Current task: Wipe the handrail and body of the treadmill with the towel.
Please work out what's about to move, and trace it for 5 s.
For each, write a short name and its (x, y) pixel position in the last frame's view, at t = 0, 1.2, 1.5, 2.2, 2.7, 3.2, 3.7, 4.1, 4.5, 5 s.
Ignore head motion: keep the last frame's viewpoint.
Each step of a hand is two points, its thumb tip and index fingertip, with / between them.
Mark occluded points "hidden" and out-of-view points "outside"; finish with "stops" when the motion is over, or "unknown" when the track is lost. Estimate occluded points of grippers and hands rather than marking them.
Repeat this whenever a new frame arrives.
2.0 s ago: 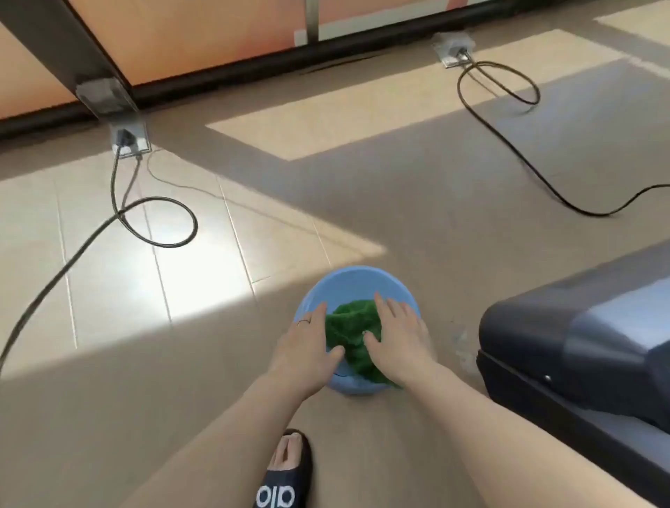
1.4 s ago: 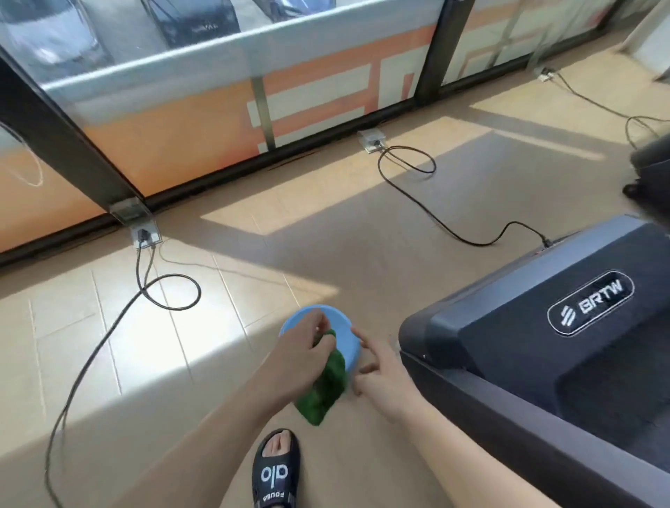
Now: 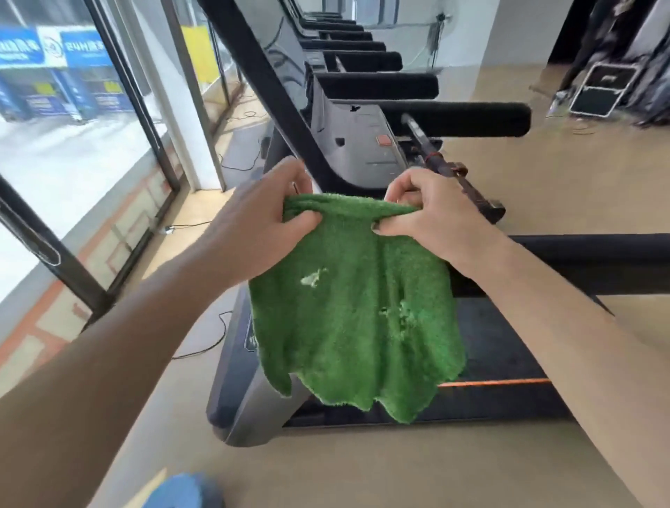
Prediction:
green towel: (356, 302) (390, 256) (392, 256) (372, 253) (395, 248) (475, 254) (523, 261) (578, 267) (637, 271) (649, 270)
left hand: (320, 207)/(313, 197) (400, 217)/(394, 216) (393, 217)/(376, 228) (353, 216)/(352, 203) (394, 223)/(384, 202) (480, 225)/(457, 240) (518, 239)/(497, 247) (567, 236)/(536, 244) (643, 227)/(625, 238) (656, 223)/(631, 240)
right hand: (369, 231)/(385, 206) (417, 220)/(408, 205) (412, 218)/(402, 201) (407, 225)/(384, 213) (423, 222)/(401, 207) (506, 209)/(480, 203) (590, 205)/(566, 219) (639, 216)/(597, 216) outside/(653, 237) outside

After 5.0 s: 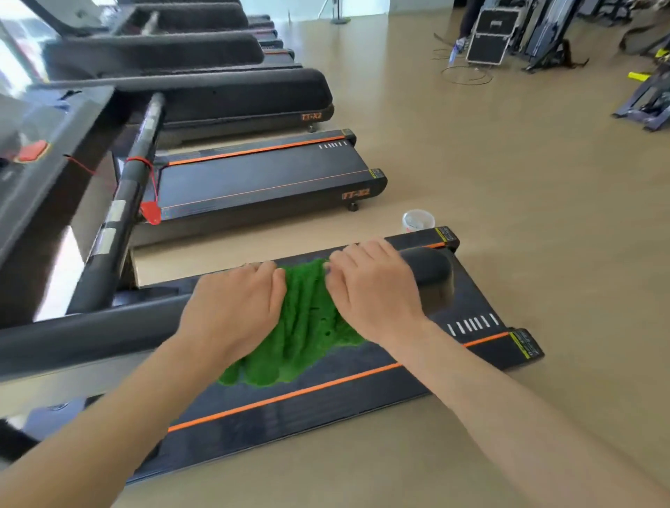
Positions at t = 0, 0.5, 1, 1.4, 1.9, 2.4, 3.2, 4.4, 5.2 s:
green towel: (300, 323) (390, 292) (267, 329) (373, 297) (396, 285) (307, 307) (291, 316) (298, 317) (348, 281)
left hand: (280, 267)/(265, 290) (363, 259)/(343, 268) (233, 271)/(221, 296) (337, 246)/(319, 269) (347, 243)/(330, 269) (304, 261)/(285, 283) (286, 277)/(269, 288) (208, 270)/(196, 295) (180, 263)/(189, 291)
right hand: (337, 256)/(345, 270) (453, 255)/(433, 266) (262, 257)/(282, 278) (378, 243)/(389, 267) (435, 285)/(423, 276) (335, 270)/(330, 263) (321, 272)/(324, 263) (326, 265)/(333, 256) (365, 272)/(367, 255)

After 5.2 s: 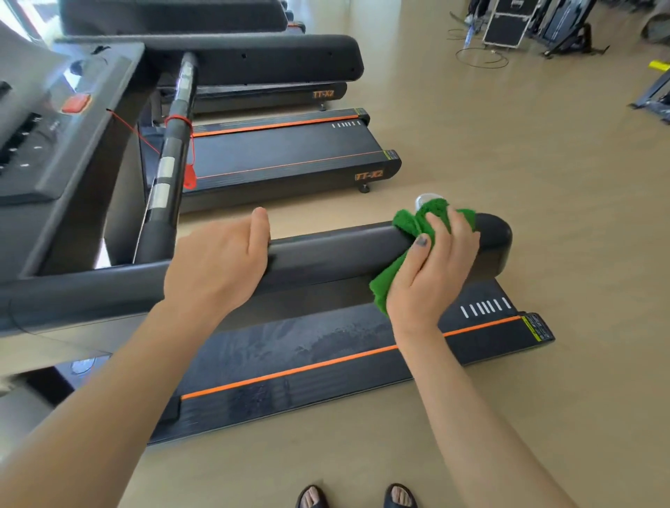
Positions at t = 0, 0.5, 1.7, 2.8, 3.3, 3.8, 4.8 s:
green towel: (410, 243) (417, 257) (366, 243) (388, 242) (404, 235) (317, 235) (197, 263)
left hand: (256, 214)/(254, 247) (251, 213)/(250, 247) (266, 237)/(275, 244) (217, 239)/(170, 262) (215, 249)/(162, 263) (213, 264)/(165, 300) (160, 266)/(150, 295)
right hand: (433, 234)/(430, 219) (435, 209)/(428, 216) (333, 234)/(360, 249) (349, 220)/(311, 226) (350, 203)/(355, 262) (293, 222)/(253, 229) (114, 256)/(136, 280)

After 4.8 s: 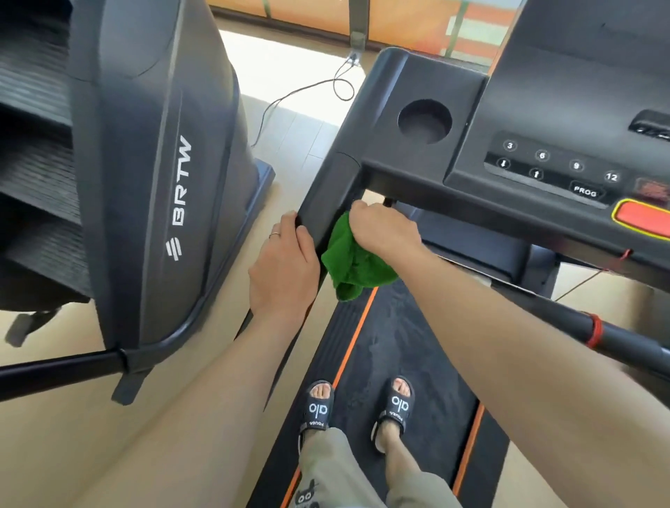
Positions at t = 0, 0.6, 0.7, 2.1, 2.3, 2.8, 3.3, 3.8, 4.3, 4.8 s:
green towel: (352, 264) (360, 256) (364, 256) (466, 295) (467, 282) (504, 301) (507, 303) outside (667, 368) (661, 366)
left hand: (297, 228)/(296, 219) (295, 226)/(294, 220) (294, 227)/(293, 219) (434, 287)/(434, 265) (428, 273)/(438, 258) (482, 294)/(488, 281) (498, 303)/(505, 286) outside (625, 365)/(641, 341) (628, 365)/(627, 346)
right hand: (369, 209)/(363, 220) (348, 265)/(356, 246) (347, 263)/(351, 258) (500, 324)/(503, 308) (530, 327)/(522, 299) (536, 315)/(543, 297) (536, 314)/(530, 286) outside outside outside

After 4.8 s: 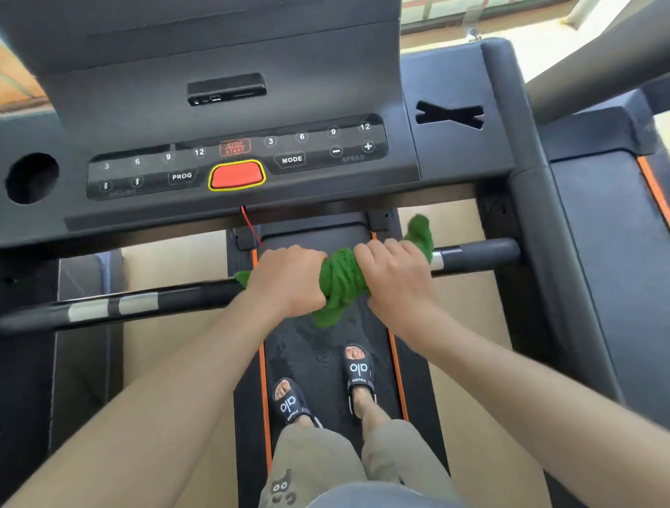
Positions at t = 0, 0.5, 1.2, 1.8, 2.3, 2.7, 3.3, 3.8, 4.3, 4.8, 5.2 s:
green towel: (341, 278) (357, 292) (434, 283) (427, 267) (439, 248) (526, 114) (483, 76) (473, 54) (473, 76) (481, 83) (466, 51)
left hand: (322, 290)/(316, 275) (340, 296)/(339, 277) (411, 297)/(404, 282) (401, 274)/(409, 255) (424, 264)/(394, 241) (481, 57)/(482, 27) (466, 99)/(454, 62) (462, 79)/(445, 49) (474, 134)/(446, 143) (480, 128)/(457, 134) (495, 68)/(465, 55)
right hand: (385, 276)/(373, 269) (398, 278)/(390, 262) (478, 289)/(465, 267) (459, 275)/(455, 259) (468, 287)/(449, 252) (584, 127)/(569, 94) (486, 116)/(483, 97) (499, 86)/(487, 73) (511, 80)/(478, 78) (521, 104)/(495, 92) (510, 27)/(491, 26)

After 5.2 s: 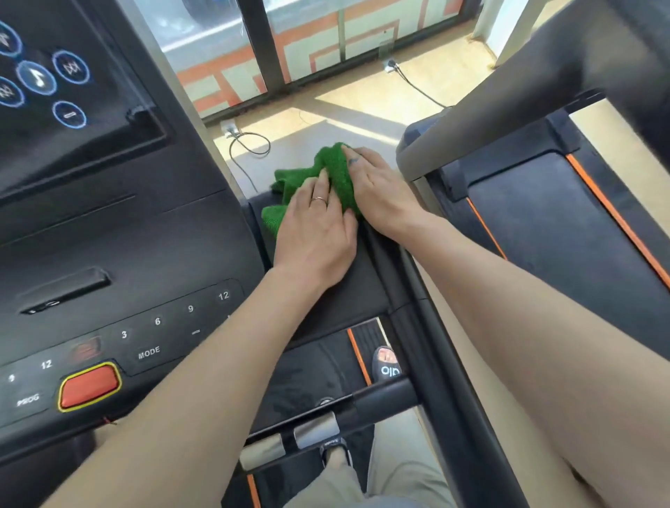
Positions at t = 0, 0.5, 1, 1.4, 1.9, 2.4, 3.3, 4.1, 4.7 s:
green towel: (319, 183) (366, 239) (380, 309) (381, 304) (426, 368) (438, 396) outside outside outside
left hand: (345, 207)/(324, 182) (372, 271)/(368, 226) (402, 395)/(402, 385) (373, 317)/(407, 315) (448, 423)/(412, 384) (461, 478)/(421, 414) outside outside outside
right hand: (354, 158)/(343, 148) (421, 271)/(410, 244) (421, 338)/(410, 300) (423, 307)/(409, 273) (490, 414)/(477, 372) (499, 454)/(487, 404) outside outside outside

